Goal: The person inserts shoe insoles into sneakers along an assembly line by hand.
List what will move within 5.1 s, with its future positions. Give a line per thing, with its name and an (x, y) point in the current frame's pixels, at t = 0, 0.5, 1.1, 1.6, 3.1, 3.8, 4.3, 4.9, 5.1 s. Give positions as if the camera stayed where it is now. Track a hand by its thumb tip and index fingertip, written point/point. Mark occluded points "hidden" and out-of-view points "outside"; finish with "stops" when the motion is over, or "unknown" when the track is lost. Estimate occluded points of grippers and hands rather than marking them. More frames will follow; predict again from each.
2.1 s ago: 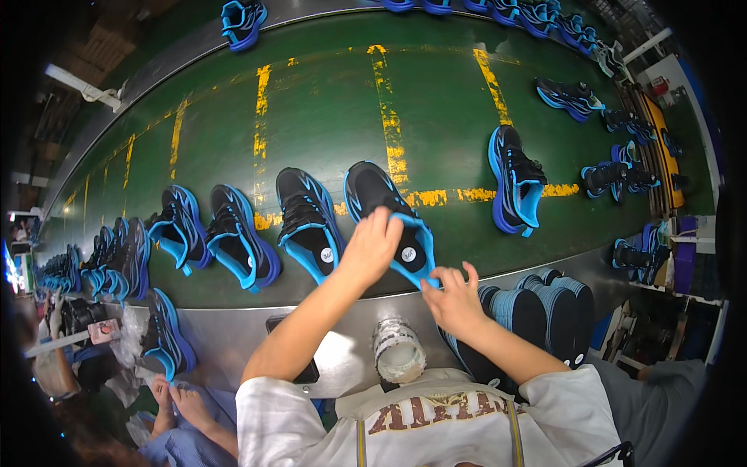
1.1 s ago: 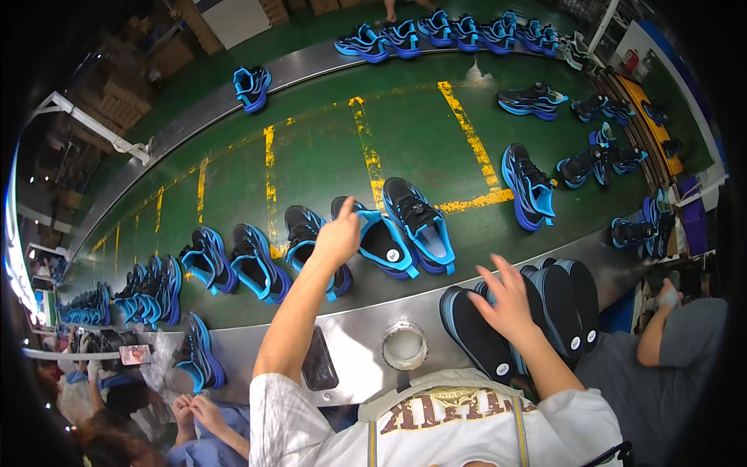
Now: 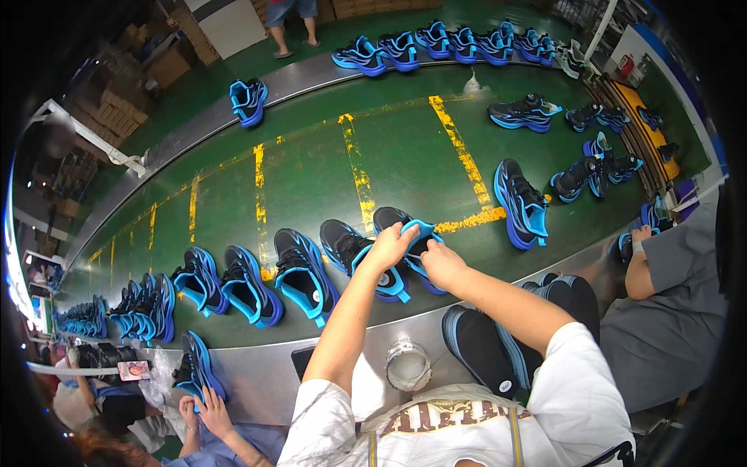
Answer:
black and blue sneaker: (521, 204) (521, 204) (521, 204) (521, 204) (521, 204) (487, 220) (486, 221) (483, 225) (481, 224)
black insole with blue underside: (420, 252) (424, 252) (420, 257) (427, 266) (426, 262) hidden hidden hidden hidden
black insole with blue underside: (481, 348) (481, 348) (481, 348) (481, 348) (523, 339) (550, 272) (485, 233) stops
left hand: (416, 227)/(404, 235) (412, 221)/(406, 227) (411, 228)/(405, 237) (416, 247)/(411, 232) (411, 239)/(404, 240) (484, 236)/(479, 208) (465, 199)/(463, 221) (472, 204)/(465, 211) (472, 204)/(464, 209)
right hand: (430, 267)/(431, 264) (441, 273)/(441, 272) (431, 273)/(432, 266) (430, 294)/(445, 289) (500, 308)/(502, 283) (549, 295)/(552, 281) (492, 249)/(491, 249) (480, 240)/(480, 238) (483, 251)/(491, 241)

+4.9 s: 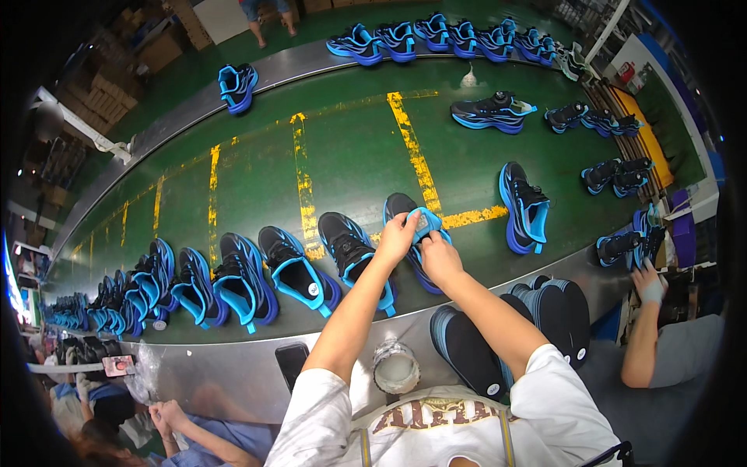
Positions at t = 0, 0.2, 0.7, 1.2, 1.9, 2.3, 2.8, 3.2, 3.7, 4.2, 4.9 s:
black and blue sneaker: (524, 208) (524, 208) (524, 208) (524, 208) (524, 208) (524, 208) (504, 211) (462, 232) (462, 232) (462, 232) (471, 232)
black insole with blue underside: hidden hidden hidden hidden hidden (537, 322) (537, 322) (537, 322) (539, 315) (548, 315) (513, 255)
left hand: (417, 214)/(413, 219) (415, 214)/(410, 217) (421, 218)/(414, 218) (418, 218)/(416, 218) (420, 235)/(412, 220) (411, 242)/(404, 238) (405, 238)/(402, 233) (408, 232)/(396, 229) (403, 231)/(394, 226) (364, 241)/(371, 249) (472, 208)/(454, 209)
right hand: (424, 251)/(426, 249) (424, 265)/(435, 255) (427, 261)/(429, 261) (430, 272)/(425, 255) (431, 284)/(434, 271) (448, 301)/(449, 291) (497, 250)/(501, 243) (520, 307)/(527, 284) (539, 348)/(557, 322) (557, 340)/(571, 322) (511, 252)/(511, 253)

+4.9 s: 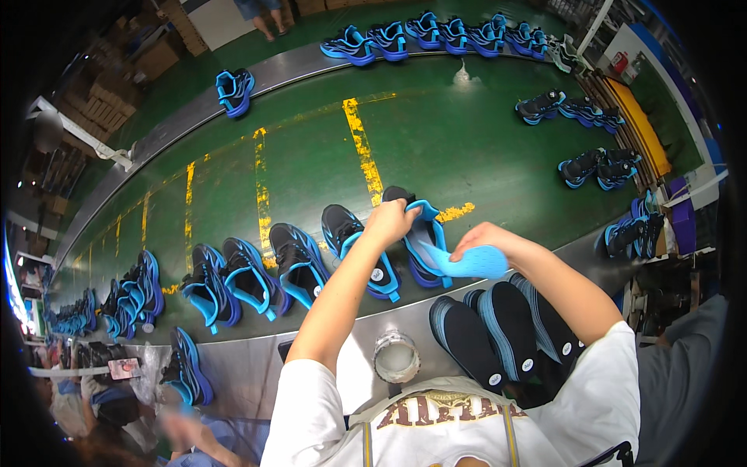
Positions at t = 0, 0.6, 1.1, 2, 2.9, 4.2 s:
black insole with blue underside: (465, 260) (427, 244) (423, 245) (429, 252) (423, 253) (438, 247)
black insole with blue underside: (472, 346) (472, 346) (472, 346) (472, 346) (472, 346) (523, 314)
left hand: (419, 212)/(403, 214) (424, 217)/(405, 222) (421, 216)/(406, 228) (420, 234)/(411, 215) (396, 237)/(395, 231) (398, 221)/(394, 231)
right hand: (454, 259)/(456, 259) (433, 266)/(444, 257) (427, 251)/(429, 249) (431, 283)/(448, 281) (507, 217)/(518, 200) (525, 342)/(536, 309)

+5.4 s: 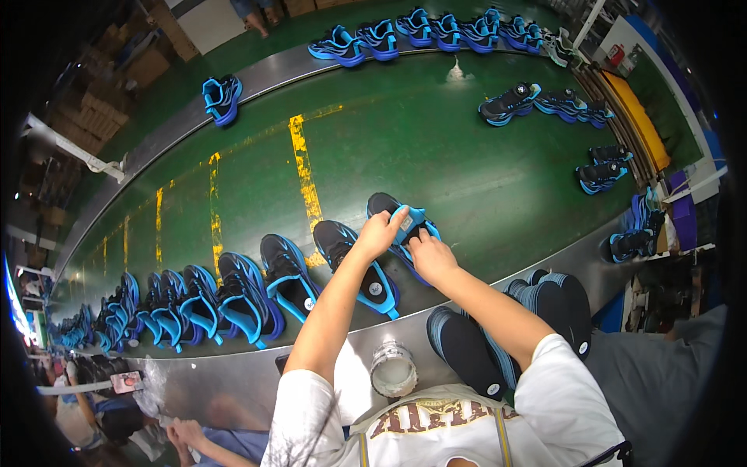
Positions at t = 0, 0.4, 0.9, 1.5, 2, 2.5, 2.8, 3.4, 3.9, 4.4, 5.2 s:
black and blue sneaker: hidden hidden (529, 183) (529, 183) (529, 183) (529, 183) (529, 183) (464, 208) stops
black insole with blue underside: (414, 243) (419, 244) (419, 249) (423, 255) (425, 265) (422, 257) (417, 256) (424, 251) stops
left hand: (406, 210)/(389, 229) (405, 215)/(396, 230) (409, 219)/(395, 235) (412, 229)/(405, 221) (410, 257)/(400, 251) (400, 240)/(395, 237) (396, 242)/(387, 240) (442, 361)/(445, 350) (455, 362)/(463, 350) (420, 262)/(414, 257) (428, 277)/(423, 277)
right hand: (414, 250)/(417, 246) (430, 265)/(430, 260) (427, 260)/(429, 259) (430, 286)/(445, 274) (454, 306)/(449, 297) (446, 289)/(446, 279) (494, 233)/(514, 205) (483, 247)/(482, 234) (458, 285)/(458, 268) (443, 279)/(447, 275) (444, 280)/(448, 276)

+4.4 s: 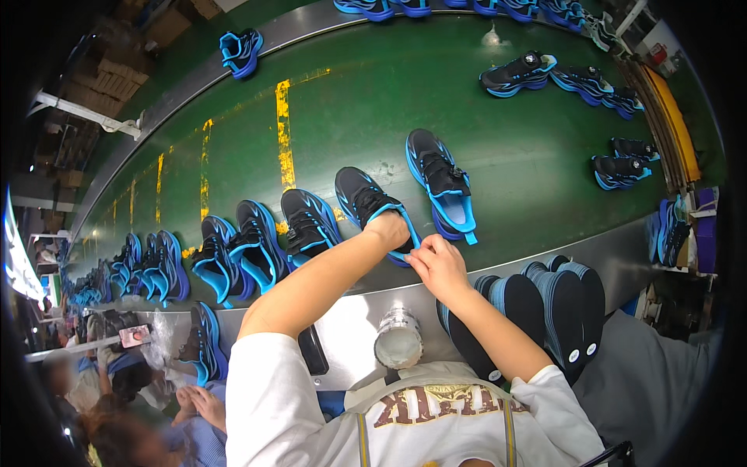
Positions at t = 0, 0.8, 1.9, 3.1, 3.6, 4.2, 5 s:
black and blue sneaker: (440, 184) (440, 184) (440, 184) (455, 200) stops
black insole with blue underside: (524, 315) (524, 315) (543, 308) (462, 206) (467, 209) (464, 209) (461, 210)
left hand: (396, 237)/(392, 231) (406, 253)/(403, 252) (290, 305)/(268, 298) (448, 165)/(444, 171) (450, 173)/(445, 174) (451, 177)/(445, 178) (445, 183)/(440, 166)
right hand: (410, 260)/(416, 256) (412, 262)/(418, 258) (548, 335)/(571, 313) (466, 223)/(473, 227) (474, 225)/(483, 216) (462, 213)/(465, 209) (473, 240)/(483, 235)

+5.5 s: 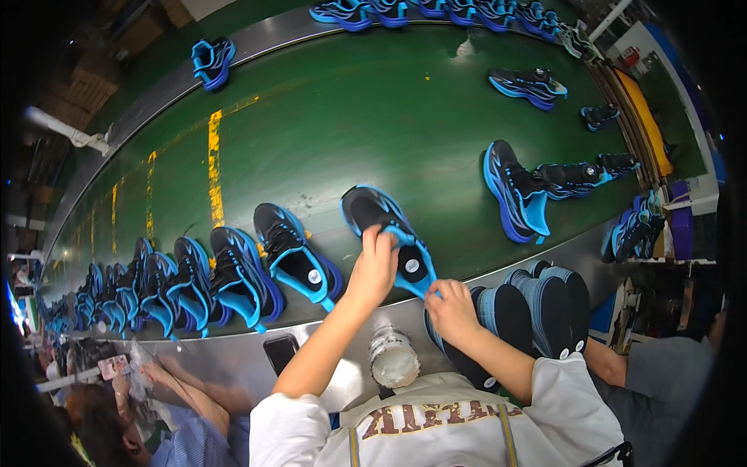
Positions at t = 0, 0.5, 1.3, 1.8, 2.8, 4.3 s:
black and blue sneaker: (515, 191) (518, 194) (435, 219) (437, 214) (429, 216) (440, 225)
black insole with blue underside: (410, 262) (395, 247) (400, 255) hidden hidden hidden
black insole with blue underside: (470, 356) (470, 356) (474, 333) (479, 240) (438, 221) (456, 247)
left hand: (395, 252)/(389, 235) (358, 229)/(354, 210) (383, 204)/(376, 202) (425, 187)/(412, 180) (428, 194)/(417, 185) (437, 236)/(433, 227)
right hand: (432, 304)/(430, 298) (533, 234)/(538, 220) (472, 376)/(490, 348) (491, 268)/(494, 267) (449, 244)/(448, 242) (476, 291)/(474, 280)

